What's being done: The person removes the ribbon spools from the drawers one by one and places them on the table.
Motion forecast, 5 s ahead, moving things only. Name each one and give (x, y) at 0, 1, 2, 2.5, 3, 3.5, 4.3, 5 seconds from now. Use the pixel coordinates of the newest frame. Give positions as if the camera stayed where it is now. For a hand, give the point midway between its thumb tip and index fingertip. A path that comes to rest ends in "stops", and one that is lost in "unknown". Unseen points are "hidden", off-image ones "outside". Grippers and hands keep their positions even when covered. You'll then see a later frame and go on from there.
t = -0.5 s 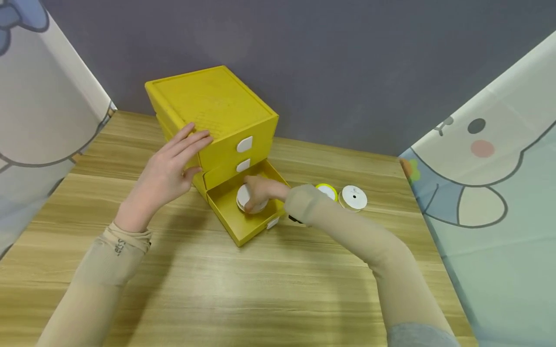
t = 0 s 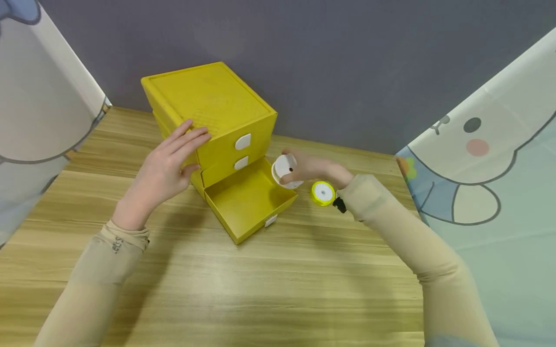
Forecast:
white ribbon spool: (287, 172) (379, 190) (378, 202) stops
yellow plastic drawer with white handle: (249, 201) (249, 201) (249, 201) (249, 201) (249, 201) (250, 202) (239, 188) (233, 182)
right hand: (280, 168) (378, 184) (377, 197) (357, 185) (313, 204) (270, 232) (246, 200) (235, 189)

